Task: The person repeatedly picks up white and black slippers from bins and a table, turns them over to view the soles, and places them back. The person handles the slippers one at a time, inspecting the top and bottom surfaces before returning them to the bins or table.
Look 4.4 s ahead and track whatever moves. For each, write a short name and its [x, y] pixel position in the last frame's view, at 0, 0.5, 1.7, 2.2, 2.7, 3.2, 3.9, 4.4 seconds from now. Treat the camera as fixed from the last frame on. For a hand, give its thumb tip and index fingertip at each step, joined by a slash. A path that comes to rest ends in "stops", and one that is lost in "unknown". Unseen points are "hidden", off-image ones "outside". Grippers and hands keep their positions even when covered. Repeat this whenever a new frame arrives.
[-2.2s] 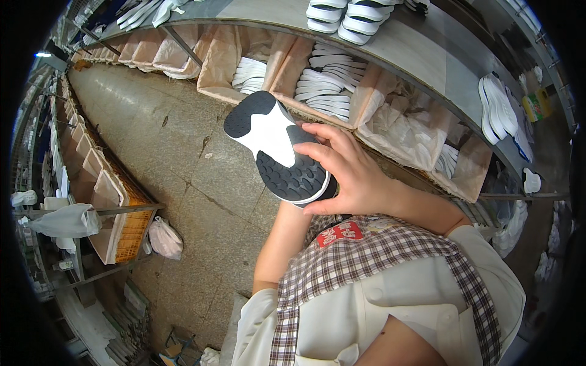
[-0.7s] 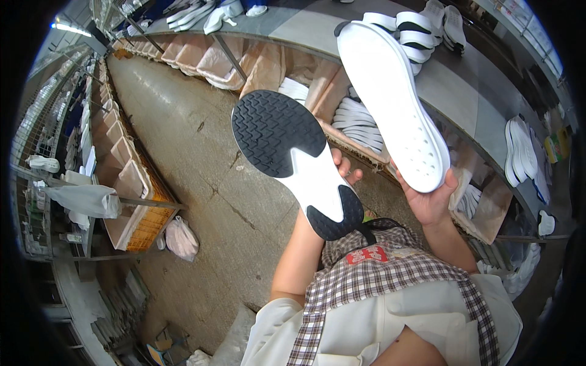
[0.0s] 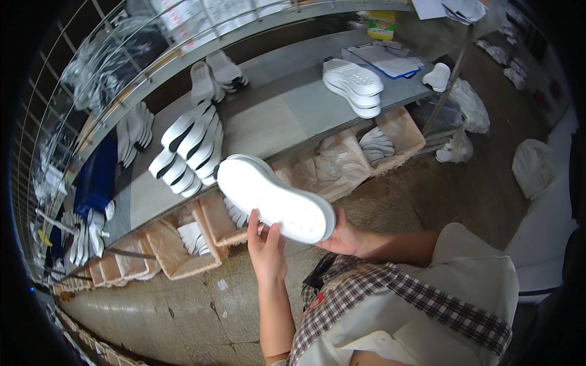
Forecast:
pair of white and black slipper soles: [275, 199] [329, 107] [338, 93] stops
stack of three white and black slipper soles: [227, 70] [227, 70] [227, 70] [230, 74] [231, 79] [253, 189] [217, 302] [211, 305]
left hand: [275, 225]/[256, 211] [291, 229]/[287, 222] [289, 248]/[286, 245] [290, 250]/[288, 249] [286, 253]/[285, 251] [262, 269]/[255, 257] [222, 289]/[232, 277] [215, 288]/[222, 277]
right hand: [334, 197]/[300, 206] [356, 122]/[337, 120] [263, 82]/[264, 85] [243, 74]/[252, 77] [249, 83]/[252, 87] [318, 208]/[307, 193] [202, 293]/[202, 284] [194, 287]/[199, 281]

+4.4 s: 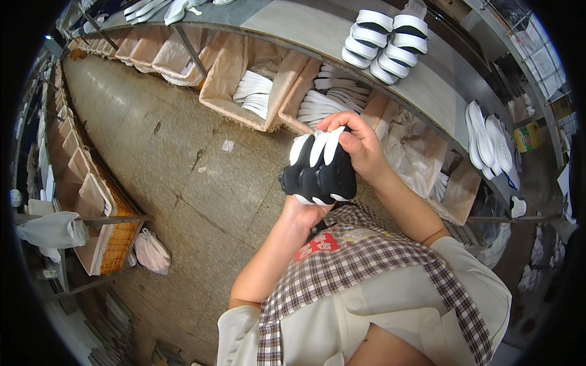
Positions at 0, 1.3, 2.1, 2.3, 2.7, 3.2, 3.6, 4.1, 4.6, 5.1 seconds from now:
stack of three white and black slipper soles: [319, 167] [297, 141] [278, 130] [277, 129] [271, 128] [263, 126] [268, 121] [280, 129] [299, 153] [284, 154]
left hand: [312, 153]/[331, 150] [276, 148]/[307, 140] [267, 150]/[286, 131] [267, 151]/[286, 131] unknown
right hand: [338, 135]/[331, 134] [355, 151]/[317, 123] [354, 158]/[318, 107] [351, 160]/[315, 108] unknown

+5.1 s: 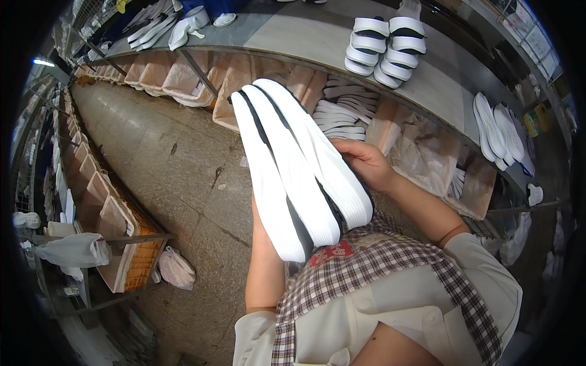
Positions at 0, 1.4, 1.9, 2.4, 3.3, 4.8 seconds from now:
stack of three white and black slipper soles: [298, 169] [298, 169] [296, 168] [256, 186] [284, 164] [329, 162]
left hand: [268, 170]/[283, 158] [280, 178]/[256, 145] [284, 182]/[262, 150] [243, 183]/[264, 159] [255, 159]/[270, 149] [304, 153]/[321, 144]
right hand: [346, 164]/[323, 146] [350, 195]/[332, 166] [347, 193]/[326, 154] [370, 109]/[332, 110] [341, 143]/[311, 145] [424, 48]/[424, 51]

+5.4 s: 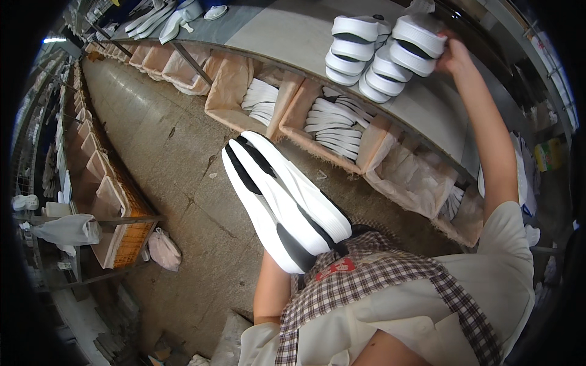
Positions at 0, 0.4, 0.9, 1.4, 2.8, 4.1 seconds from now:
stack of three white and black slipper soles: [284, 201] [286, 223] [378, 220] [409, 164] [371, 156] [371, 156]
stack of two white and black slipper soles: [417, 46] [361, 193] [378, 214] [403, 159] hidden hidden
stack of three white and black slipper soles: [420, 7] [420, 7] [420, 7] [420, 7] [420, 7] outside
left hand: [271, 193]/[289, 177] [279, 212]/[300, 210] [380, 219]/[373, 205] [419, 186]/[408, 174] [292, 205]/[276, 193] [262, 159]/[245, 140]
right hand: [438, 29]/[430, 33] [395, 196]/[393, 149] [386, 213]/[379, 201] [416, 158]/[411, 144] [364, 166]/[361, 158] outside/[417, 3]

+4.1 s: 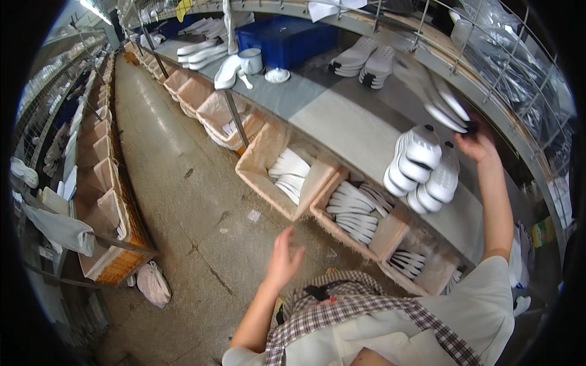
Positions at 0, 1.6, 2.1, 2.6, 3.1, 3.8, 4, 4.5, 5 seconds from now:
stack of three white and black slipper soles: [435, 94] [278, 278] [272, 275] [251, 258] [237, 256] [234, 261] [235, 264] [228, 264] [226, 264]
left hand: [302, 250]/[290, 228] [263, 272]/[275, 265] [244, 271]/[278, 258] [218, 274]/[248, 255] [212, 278]/[237, 254] [210, 287]/[239, 257] [213, 281]/[238, 258] [221, 274]/[239, 255] [224, 268]/[240, 256]
right hand: [470, 115]/[464, 117] [267, 262]/[262, 261] [262, 292]/[265, 291] [271, 303]/[260, 241] [280, 326]/[258, 252] [272, 323]/[256, 255] [271, 323]/[259, 252] [266, 335]/[251, 266] [274, 322]/[251, 270]

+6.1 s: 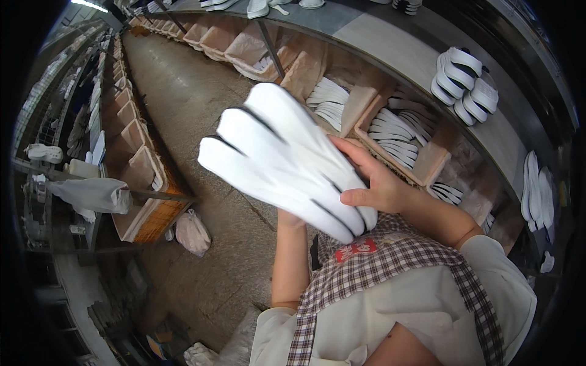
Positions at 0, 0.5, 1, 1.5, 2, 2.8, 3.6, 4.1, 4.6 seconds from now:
stack of three white and black slipper soles: [288, 163] [308, 154] [330, 185] [321, 166] [319, 164] [311, 163] [313, 169] [304, 161] [276, 180]
left hand: [290, 172]/[303, 152] [304, 179]/[302, 161] [293, 166]/[305, 155] [307, 165]/[321, 158] [303, 166]/[318, 158] [299, 168]/[309, 156] [308, 173]/[301, 150] [299, 166]/[300, 150] [269, 180]/[294, 152]
right hand: [342, 203]/[330, 140] [354, 200]/[341, 134] [350, 184]/[342, 128] [370, 150]/[350, 134] [370, 167]/[348, 137] [368, 186]/[343, 143] [369, 203]/[351, 164] [347, 197]/[342, 155] [407, 119]/[366, 113]

